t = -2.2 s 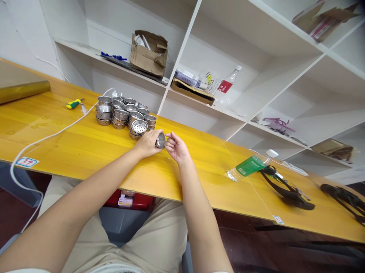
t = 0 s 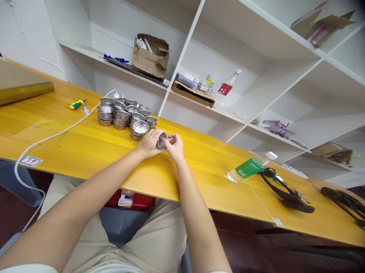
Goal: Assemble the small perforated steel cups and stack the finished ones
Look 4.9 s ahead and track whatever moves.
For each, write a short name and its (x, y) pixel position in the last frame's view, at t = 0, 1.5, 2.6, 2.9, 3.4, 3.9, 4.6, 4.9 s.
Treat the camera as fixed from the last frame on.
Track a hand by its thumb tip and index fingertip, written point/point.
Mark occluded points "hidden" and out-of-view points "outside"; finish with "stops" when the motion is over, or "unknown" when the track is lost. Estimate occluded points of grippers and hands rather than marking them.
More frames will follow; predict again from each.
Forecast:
small perforated steel cup: (162, 141) (168, 136) (168, 138) (171, 135) (171, 132) (168, 133) (158, 135) (158, 133)
left hand: (165, 146)/(166, 133) (163, 150)/(162, 144) stops
right hand: (164, 139)/(168, 139) (172, 137)/(171, 140) (172, 137)/(171, 140) (175, 136)/(173, 139) (175, 133)/(174, 135) (171, 134)/(171, 136) (167, 132)/(165, 136) (171, 139)/(171, 140)

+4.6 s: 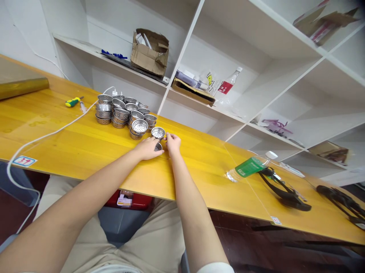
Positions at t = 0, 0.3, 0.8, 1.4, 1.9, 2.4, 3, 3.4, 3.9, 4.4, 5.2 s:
right hand: (167, 131)/(165, 135) (171, 137)/(171, 139) (169, 152)/(171, 150) (168, 149)/(170, 148) (171, 145)/(169, 144) (170, 148)/(169, 147) (166, 147)/(169, 148) (169, 143)/(168, 139) (173, 129)/(174, 134) (163, 132)/(167, 140) (161, 137)/(166, 141)

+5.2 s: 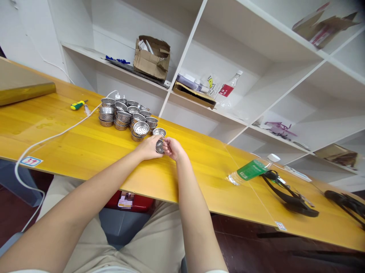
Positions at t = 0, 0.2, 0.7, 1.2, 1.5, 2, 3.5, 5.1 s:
small perforated steel cup: (160, 147) (161, 147) (160, 146) (160, 142) (160, 142) (161, 141) (160, 140) (159, 130)
left hand: (164, 154)/(165, 139) (164, 154)/(165, 141) (163, 152)/(163, 141) (161, 147)/(162, 134) (163, 148)/(164, 134) (162, 149)/(165, 134) (162, 147)/(163, 134) (160, 156)/(157, 159)

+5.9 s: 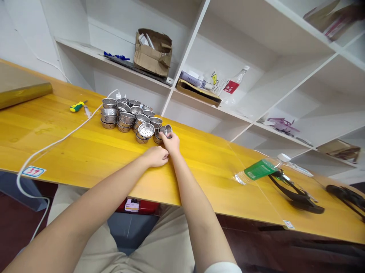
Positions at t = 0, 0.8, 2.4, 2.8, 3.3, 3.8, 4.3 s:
left hand: (166, 158)/(163, 161) (173, 149)/(172, 148) unknown
right hand: (160, 133)/(166, 138) (177, 126)/(177, 121) unknown

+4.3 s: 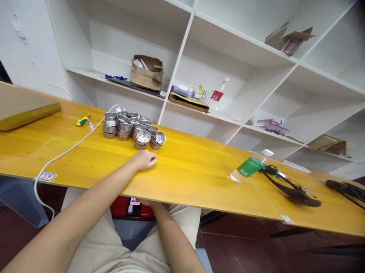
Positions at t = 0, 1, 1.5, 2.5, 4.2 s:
small perforated steel cup: (157, 142) (157, 141) (157, 140) (168, 141) (156, 147)
small perforated steel cup: (160, 138) (158, 137) (161, 139) (170, 139) (157, 144)
left hand: (156, 159)/(151, 163) (155, 158)/(153, 162) (158, 160)/(155, 161) (160, 155)/(161, 150) unknown
right hand: (135, 196)/(134, 191) (149, 141)/(151, 134) (154, 145)/(157, 144) (165, 138)/(166, 141) (154, 143)/(159, 151)

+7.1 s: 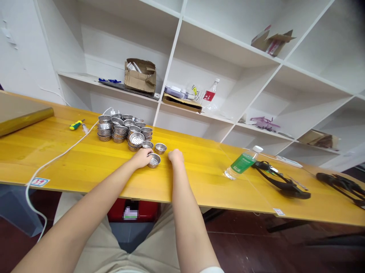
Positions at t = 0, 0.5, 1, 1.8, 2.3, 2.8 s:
small perforated steel cup: (161, 148) (161, 148) (160, 148) (153, 142) (153, 146) (152, 145)
left hand: (151, 156)/(154, 156) (149, 155)/(154, 152) (153, 147)/(144, 151) (151, 149)/(153, 134) (151, 151)/(155, 138) (153, 150)/(153, 138)
right hand: (170, 152)/(171, 154) (161, 158)/(163, 161) (163, 150)/(164, 146) (150, 145)/(152, 147) (153, 138)/(159, 148) (160, 135)/(165, 146)

